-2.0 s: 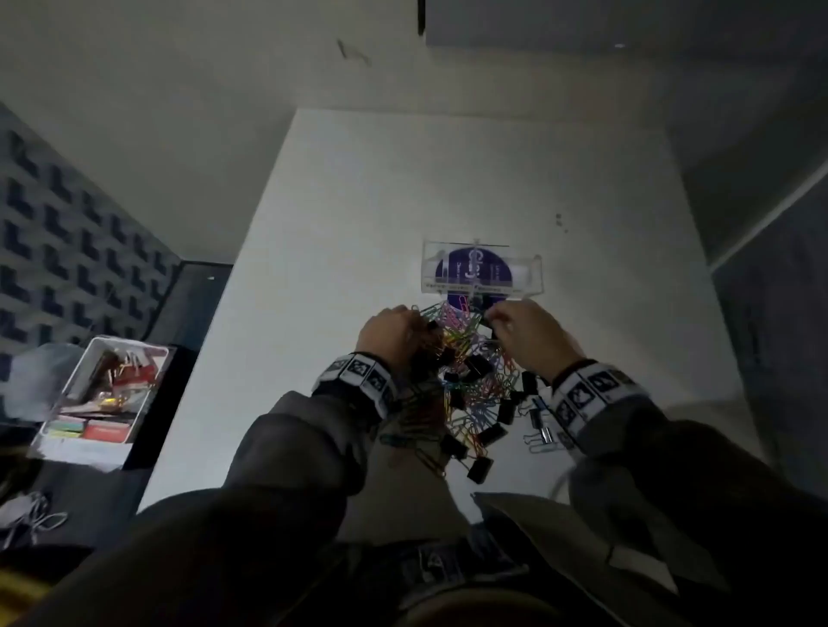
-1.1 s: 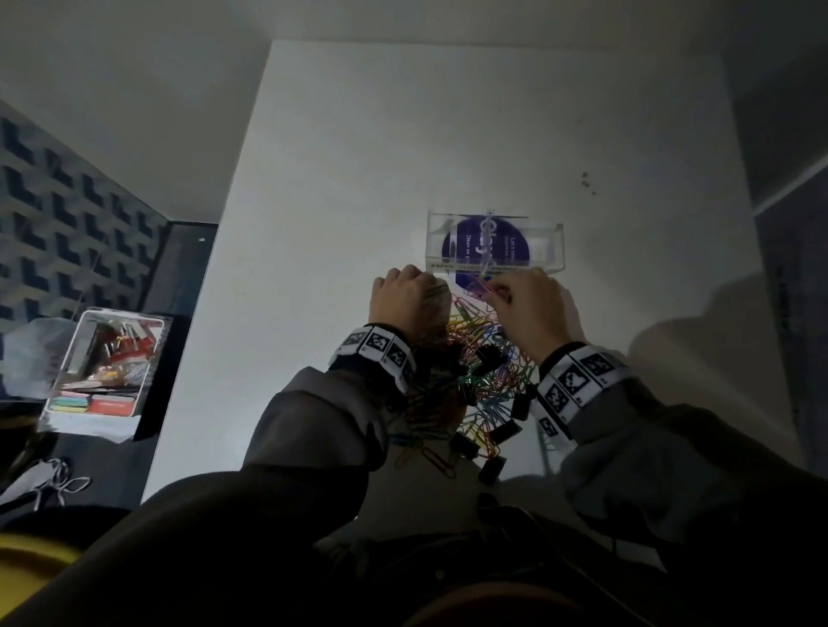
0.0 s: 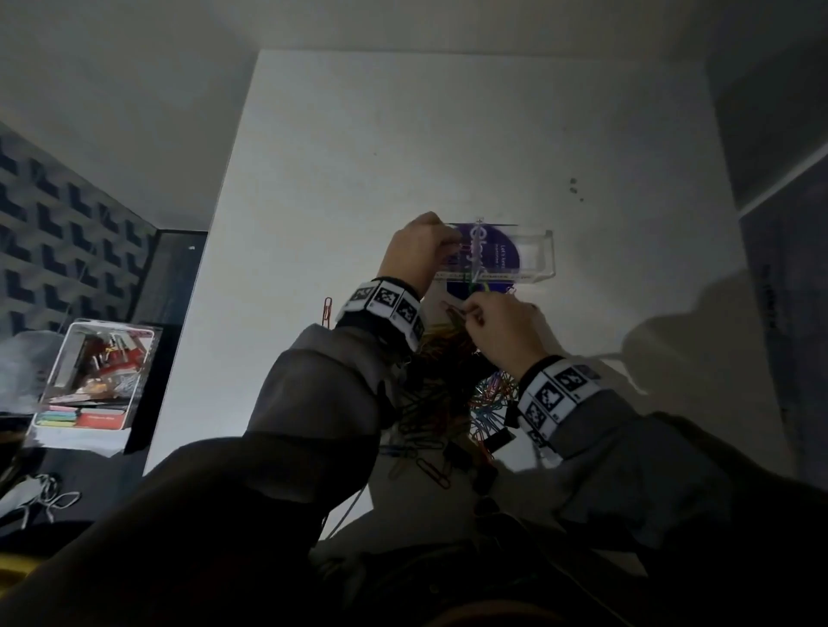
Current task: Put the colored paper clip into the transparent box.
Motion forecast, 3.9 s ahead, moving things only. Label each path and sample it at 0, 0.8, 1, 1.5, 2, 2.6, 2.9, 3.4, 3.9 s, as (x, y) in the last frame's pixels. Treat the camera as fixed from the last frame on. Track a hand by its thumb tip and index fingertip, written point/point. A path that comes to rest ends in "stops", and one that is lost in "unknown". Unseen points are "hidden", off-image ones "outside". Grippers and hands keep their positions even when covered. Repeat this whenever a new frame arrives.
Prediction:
small black binder clip: hidden (408, 335) (408, 335) hidden hidden hidden hidden (403, 332) (372, 306)
left hand: (452, 244)/(457, 240) (335, 307)/(329, 304) (373, 306)/(367, 305) (431, 326)/(428, 316) (422, 323)/(425, 311) (430, 321)/(422, 311) (425, 246)/(427, 246) (401, 318)/(401, 306) (374, 316)/(364, 307)
right hand: (470, 309)/(464, 309) (464, 227)/(461, 221) (452, 285)/(454, 287) (466, 319)/(470, 312) (482, 317)/(473, 308) (455, 287)/(444, 285) (452, 312)/(441, 304) (440, 335)/(431, 325) (464, 329)/(459, 327)

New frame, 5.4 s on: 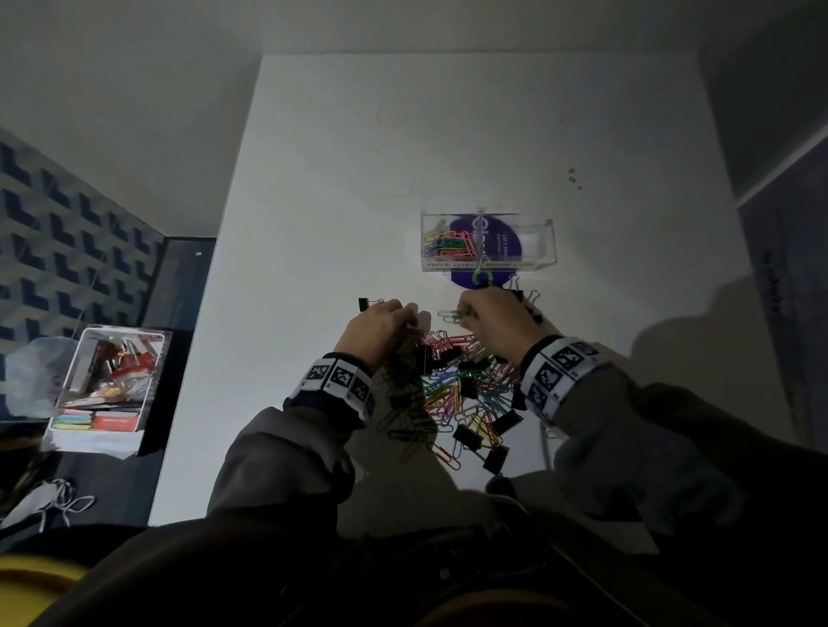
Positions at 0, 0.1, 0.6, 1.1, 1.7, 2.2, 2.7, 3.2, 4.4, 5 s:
large black binder clip: (424, 359) (424, 359) hidden hidden hidden hidden hidden hidden (386, 313) (352, 317)
left hand: (408, 332)/(411, 323) (404, 324)/(410, 319) (421, 241)/(426, 238) (445, 291)/(446, 290) (478, 309)/(468, 308) (462, 315)/(463, 305) (460, 304)/(459, 301) (445, 233)/(446, 226) (392, 318)/(379, 312) (389, 356)/(393, 346)
right hand: (461, 317)/(462, 317) (464, 286)/(462, 286) (462, 223)/(455, 217) (522, 259)/(506, 260) (555, 296)/(534, 286) (539, 325)/(533, 312) (503, 320)/(502, 316) (494, 264)/(496, 269) (504, 300)/(498, 295) (456, 340)/(441, 325)

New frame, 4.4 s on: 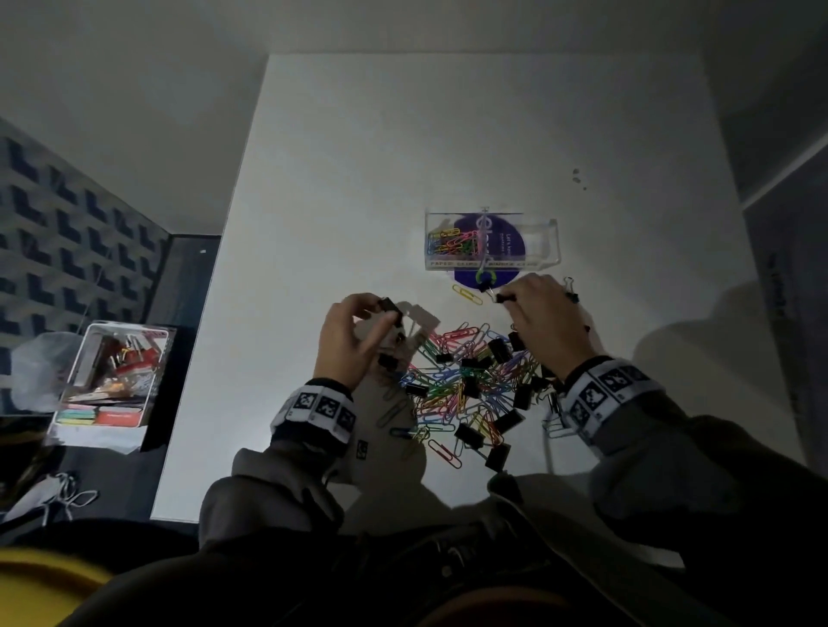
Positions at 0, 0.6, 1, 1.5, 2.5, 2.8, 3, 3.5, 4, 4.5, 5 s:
large black binder clip: (389, 310) (355, 315) stops
black binder clip: hidden hidden hidden (503, 352) (503, 352) (503, 352) (503, 352) (503, 352) (503, 352) (503, 352) (519, 343)
yellow paper clip: (467, 295) (467, 295) (467, 295) hidden hidden (460, 289) (472, 313) (481, 314) (474, 314) hidden hidden
left hand: (395, 316)/(383, 309) (391, 354)/(396, 344) (431, 351)/(440, 338) (414, 349)/(418, 338) (446, 260)/(448, 262) (451, 326)/(444, 318) (425, 312)/(423, 308) (468, 346)/(445, 339) (467, 350)/(451, 332) (465, 344)/(448, 331) (448, 236)/(444, 239)
right hand: (507, 299)/(501, 294) (459, 338)/(444, 323) (481, 337)/(471, 333) (471, 287)/(471, 289) (495, 297)/(482, 299) (465, 314)/(463, 290) (475, 314)/(476, 311) (502, 321)/(494, 311) (482, 316)/(485, 322) (461, 233)/(459, 237) (516, 297)/(502, 299)

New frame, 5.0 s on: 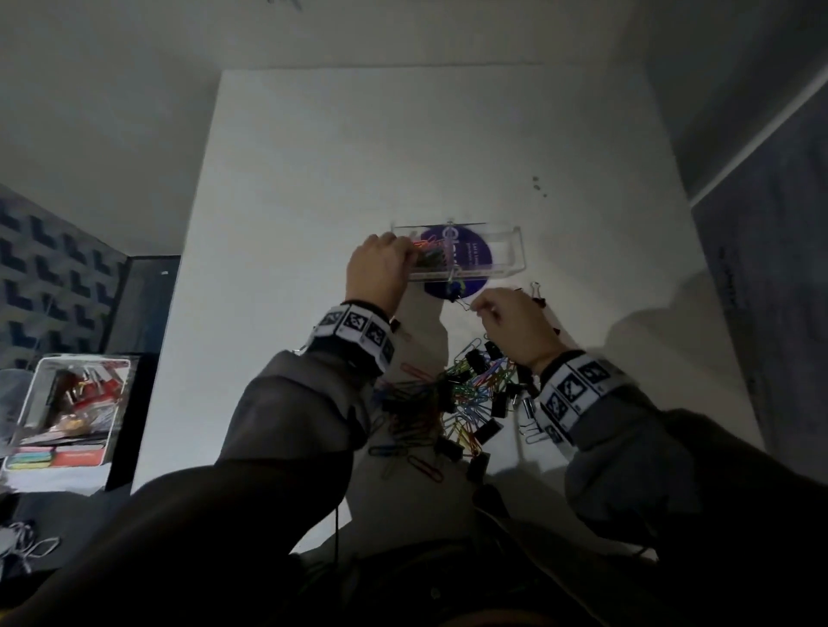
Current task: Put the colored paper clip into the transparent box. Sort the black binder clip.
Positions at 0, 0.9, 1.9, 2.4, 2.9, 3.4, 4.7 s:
black binder clip: (490, 351) (518, 332) (566, 296) stops
black binder clip: hidden hidden (581, 323) (594, 329) (606, 334) stops
left hand: (412, 250)/(410, 252) (453, 374)/(453, 363) (466, 382)/(466, 363) (447, 366)/(447, 355) (391, 329)/(399, 320) (470, 360)/(468, 336) (411, 280)/(413, 272)
right hand: (484, 306)/(471, 308) (518, 348)/(513, 324) (576, 328)/(583, 317) (561, 307)/(570, 313) (515, 340)/(510, 340) (493, 375)/(497, 333) (447, 245)/(428, 236)

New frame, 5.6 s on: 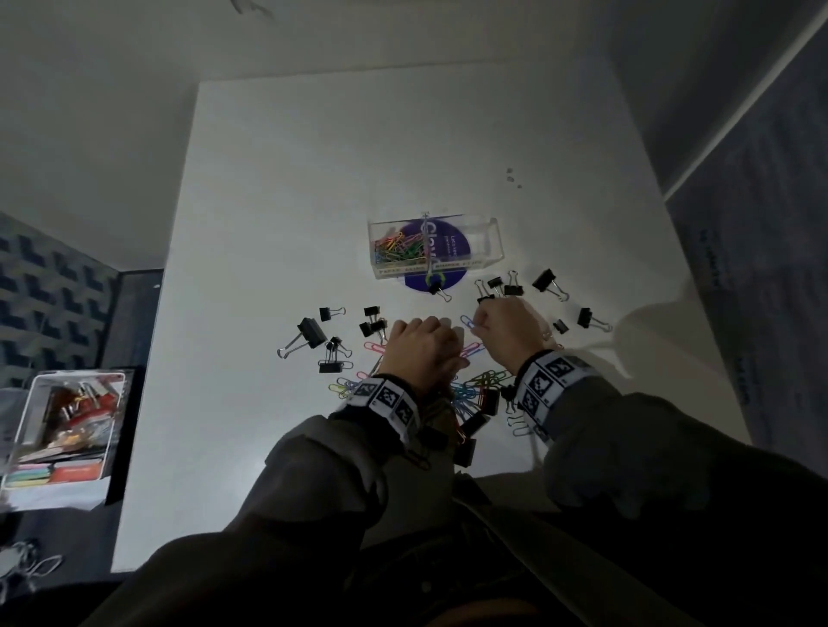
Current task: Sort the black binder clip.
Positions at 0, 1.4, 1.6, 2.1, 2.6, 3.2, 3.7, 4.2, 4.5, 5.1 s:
large black binder clip: (489, 402) (489, 402) (489, 402) (489, 402) (491, 396) (578, 369) (577, 360) stops
bunch of colored paper clips: hidden hidden hidden hidden hidden hidden hidden (507, 359) (500, 355) (484, 356)
left hand: (466, 360)/(447, 336) (403, 240)/(397, 238) (369, 255)/(382, 248) (407, 374)/(404, 364) (485, 441)/(468, 389) (469, 411)/(464, 388) (382, 367)/(365, 359) (471, 406)/(460, 366) (467, 404)/(469, 375) (441, 425)/(446, 402)
right hand: (471, 325)/(477, 326) (465, 287)/(468, 289) (423, 247)/(420, 244) (477, 319)/(463, 324) (493, 414)/(491, 386) (575, 377)/(571, 364) (564, 386)/(552, 383) (542, 375)/(533, 372) (498, 359)/(503, 343) (511, 364)/(499, 359)

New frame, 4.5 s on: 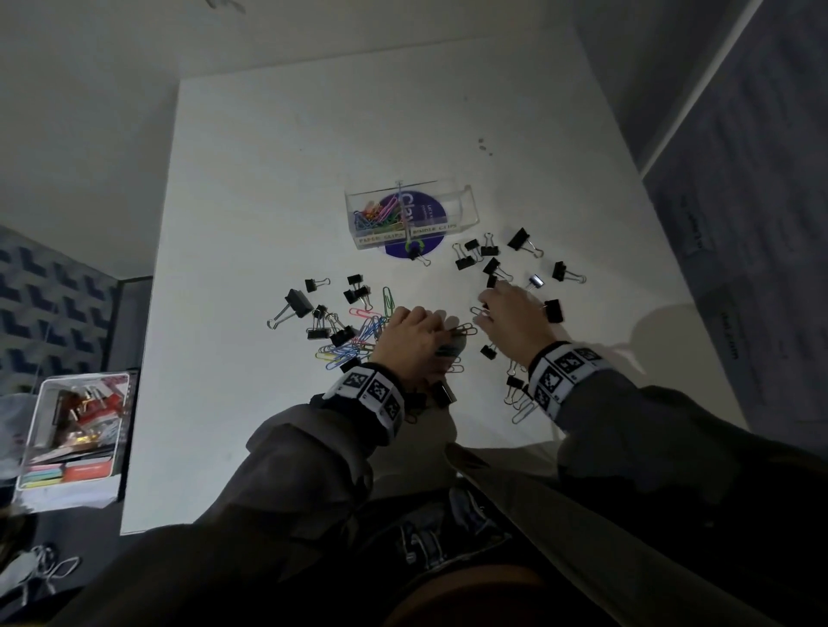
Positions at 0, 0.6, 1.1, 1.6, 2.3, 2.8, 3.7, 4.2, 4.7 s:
bunch of colored paper clips: (480, 312) (466, 315) (498, 273) (365, 191) hidden hidden hidden hidden hidden
bunch of red paper clips: hidden hidden hidden hidden hidden hidden hidden (431, 330) (424, 353)
left hand: (450, 359)/(451, 332) (427, 382)/(430, 360) (429, 378)/(428, 365) (442, 353)/(434, 363) (382, 208)/(381, 203) (371, 310)/(374, 308) (395, 340)/(390, 320) (315, 335)/(306, 325) (409, 356)/(381, 317)
right hand: (477, 315)/(482, 301) (491, 320)/(480, 316) (501, 280)/(503, 279) (389, 188)/(388, 190) (426, 199)/(414, 202) (423, 298)/(413, 303) (423, 341)/(430, 332) (469, 306)/(464, 293) (437, 362)/(424, 349)

